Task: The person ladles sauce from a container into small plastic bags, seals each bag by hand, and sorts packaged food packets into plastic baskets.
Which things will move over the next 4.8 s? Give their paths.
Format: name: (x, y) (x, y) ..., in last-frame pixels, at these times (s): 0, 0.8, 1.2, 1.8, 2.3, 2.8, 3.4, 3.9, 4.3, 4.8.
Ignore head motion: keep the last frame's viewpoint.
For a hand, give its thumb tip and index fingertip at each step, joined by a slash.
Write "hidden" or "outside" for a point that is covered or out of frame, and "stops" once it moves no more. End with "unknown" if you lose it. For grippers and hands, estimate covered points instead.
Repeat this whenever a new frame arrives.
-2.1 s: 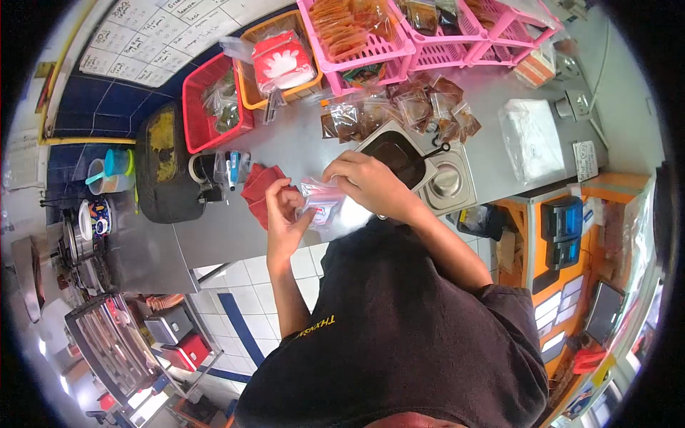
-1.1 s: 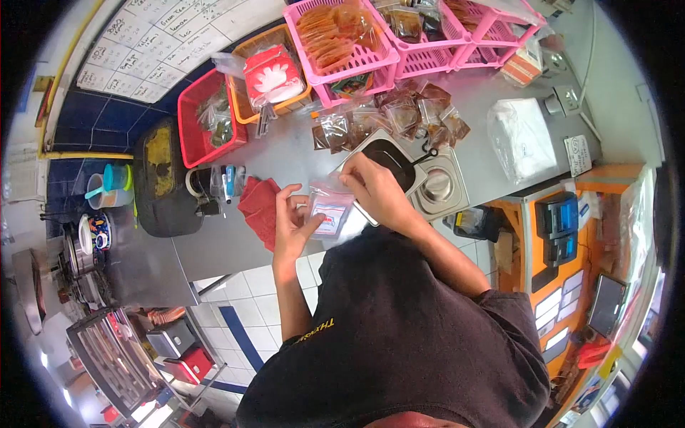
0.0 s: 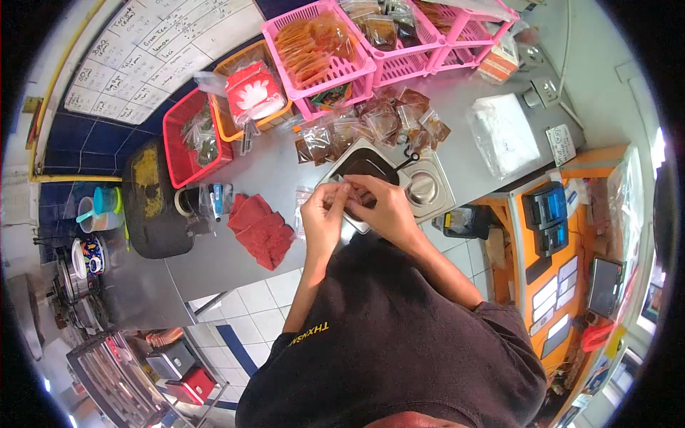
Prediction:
small clear zip bag: (347, 195) (355, 206) (360, 207) (361, 203) (376, 231) (361, 256) (345, 242) (335, 232) (327, 225) (305, 220)
left hand: (344, 188)/(346, 187) (357, 205)/(361, 208) (356, 196)/(354, 208) (372, 210)/(358, 207) (370, 222)/(357, 232) (377, 236)/(362, 234) (380, 233)/(376, 214) (371, 239)/(373, 217) (350, 231)/(343, 222) (324, 220)/(314, 216)
right hand: (352, 199)/(351, 177) (370, 217)/(374, 209) (379, 215)/(384, 203) (370, 222)/(373, 213) (390, 239)/(384, 240) (373, 271)/(363, 268) (366, 231)/(364, 246) (357, 240)/(365, 232) (403, 184)/(407, 172) (403, 162)/(398, 164)

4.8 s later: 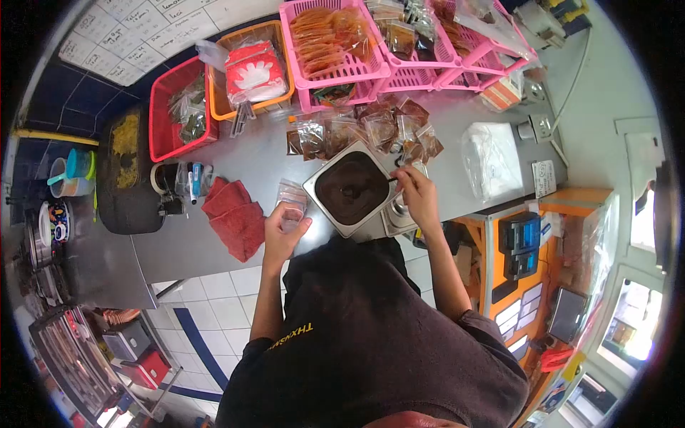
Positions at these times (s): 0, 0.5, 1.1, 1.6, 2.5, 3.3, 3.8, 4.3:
small clear zip bag: (291, 217) (293, 220) (294, 222) (309, 212) (339, 202) (338, 198) (336, 197) (330, 196)
black long-handled ladle: (387, 181) (385, 183) (376, 194) (389, 181) (404, 178) (413, 189) (413, 199) (396, 202)
left hand: (311, 220)/(300, 214) (312, 221)/(302, 215) (313, 223)/(302, 217) (331, 211)/(316, 202) (361, 204)/(350, 189) (360, 199)/(350, 185) (361, 196)/(349, 182) (356, 192)/(341, 184)
right hand: (400, 174)/(394, 175) (403, 176)/(395, 178) (410, 177)/(399, 184) (439, 163)/(429, 169) (478, 148)/(458, 159) (503, 172)/(478, 177) (526, 212)/(499, 197) (473, 229)/(460, 210)

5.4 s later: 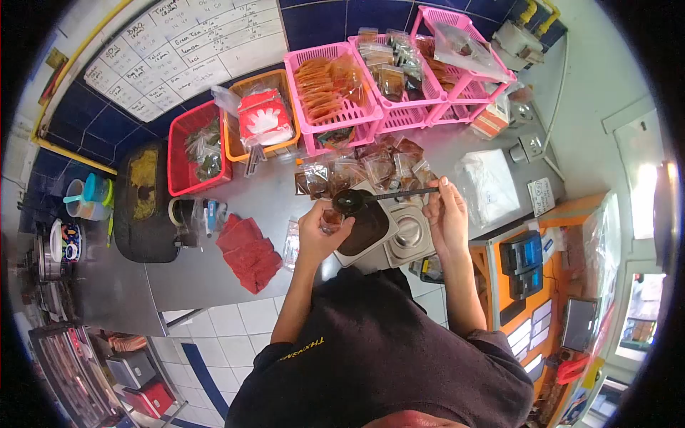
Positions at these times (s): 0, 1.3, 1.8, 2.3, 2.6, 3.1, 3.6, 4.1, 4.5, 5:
pack of small clear zip bags: (291, 243) (291, 243) (291, 243) (291, 243) (291, 243) (291, 243) (291, 243) (300, 247) (295, 251) (305, 263)
small clear zip bag: (331, 219) (367, 224) (366, 227) (365, 225) (365, 225) (360, 219) (382, 174) (384, 173) (384, 173) hidden
black long-handled ladle: (389, 196) (396, 213) stops
left hand: (352, 218)/(339, 211) (355, 221)/(344, 202) (362, 222)/(344, 217) (361, 220)/(345, 218) (361, 221)/(345, 218) (349, 215)/(328, 212) (304, 218)/(288, 207) (297, 249)/(282, 231) (292, 257)/(272, 228) (307, 265)/(287, 235)
right hand: (445, 179)/(431, 183) (383, 229)/(382, 221) (377, 229)/(380, 217) (374, 229)/(376, 219) (374, 229)/(377, 219) (377, 221)/(379, 216) (399, 189)/(408, 175) (340, 225)/(337, 213) (312, 236)/(309, 231) (330, 252)/(326, 244)

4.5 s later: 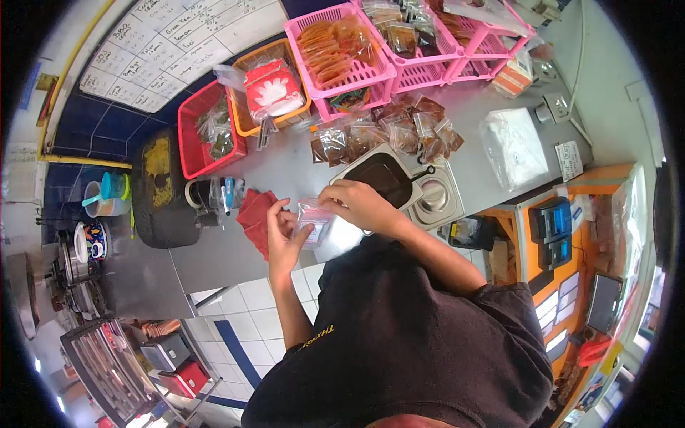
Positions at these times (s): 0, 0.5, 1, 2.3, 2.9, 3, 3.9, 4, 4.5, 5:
pack of small clear zip bags: (312, 223) (337, 228) (334, 227) hidden (317, 211) stops
small clear zip bag: hidden hidden hidden (388, 324) (391, 337) (390, 324) (336, 264) (348, 247) (342, 236) (337, 228)
left hand: (311, 229)/(288, 201) (327, 236)/(304, 206) (336, 228)/(326, 186) (392, 317)/(408, 305) (397, 320)/(397, 315) (391, 307)/(389, 301) (352, 240)/(354, 233) (355, 235)/(362, 210) (382, 243)/(375, 230) (343, 220)/(341, 221)
right hand: (329, 205)/(326, 201) (350, 221)/(345, 213) (352, 210)/(359, 200) (400, 330)/(400, 322) (406, 337)/(410, 325) (408, 319)/(409, 310) (353, 269)/(346, 268) (357, 256)/(351, 246) (370, 251)/(366, 239) (424, 171)/(422, 169)

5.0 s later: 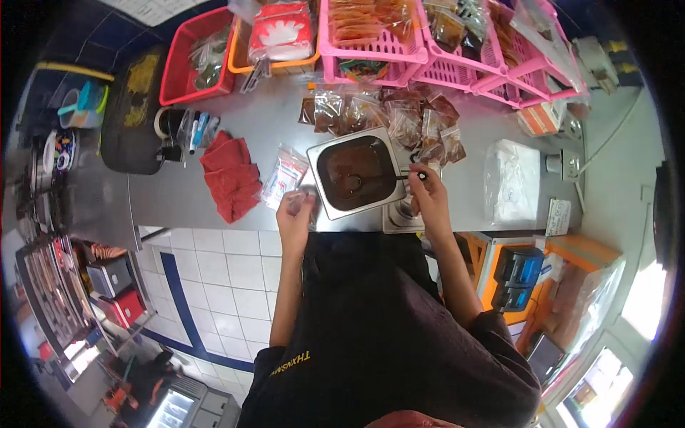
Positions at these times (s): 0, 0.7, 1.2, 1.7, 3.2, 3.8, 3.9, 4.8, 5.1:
small clear zip bag: (301, 203) (309, 189) (304, 192) (291, 215) (331, 203) (330, 194) (329, 193) (323, 194) (322, 200)
black long-handled ladle: (394, 179) (400, 182) (384, 182) (380, 174) (407, 187) (408, 207) (407, 206) (408, 158) (398, 177)
left hand: (310, 197)/(307, 196) (323, 183)/(319, 178) (317, 185)/(312, 180) (315, 207)/(297, 201) (361, 194)/(343, 189) (355, 186)/(340, 178) (355, 185)/(341, 177) (349, 187)/(331, 187) (347, 193)/(330, 193)
right hand: (417, 176)/(414, 172) (423, 190)/(419, 185) (404, 178)/(394, 182) (427, 162)/(414, 166) (490, 166)/(466, 172) (496, 219)/(473, 205) (493, 223)/(472, 207) (470, 155)/(453, 157) (419, 171)/(419, 159)

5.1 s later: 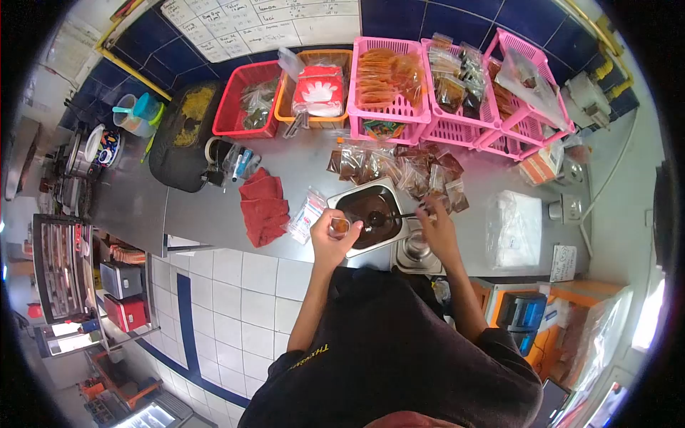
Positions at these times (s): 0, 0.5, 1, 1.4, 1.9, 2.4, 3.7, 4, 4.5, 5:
pack of small clear zip bags: (307, 216) (307, 216) (307, 216) (307, 216) (307, 216) (307, 216) (303, 232) (315, 258) (326, 251) (328, 248)
small clear zip bag: (338, 227) (368, 225) (386, 233) (382, 229) (384, 226) (380, 239) hidden hidden hidden hidden
left hand: (358, 223)/(345, 221) (379, 234)/(371, 218) (369, 226)/(367, 222) (369, 226)/(366, 222) (379, 228)/(374, 220) (380, 237)/(375, 231) (299, 235)/(285, 224) (307, 255)/(294, 246) (325, 251)/(310, 236) (323, 249)/(310, 234)
right hand: (419, 211)/(421, 203) (387, 235)/(387, 226) (404, 238)/(402, 229) (398, 232)/(399, 224) (402, 229)/(402, 222) (398, 238)/(399, 232) (319, 216)/(312, 211) (311, 248)/(309, 240) (328, 236)/(329, 230) (328, 224)/(328, 218)

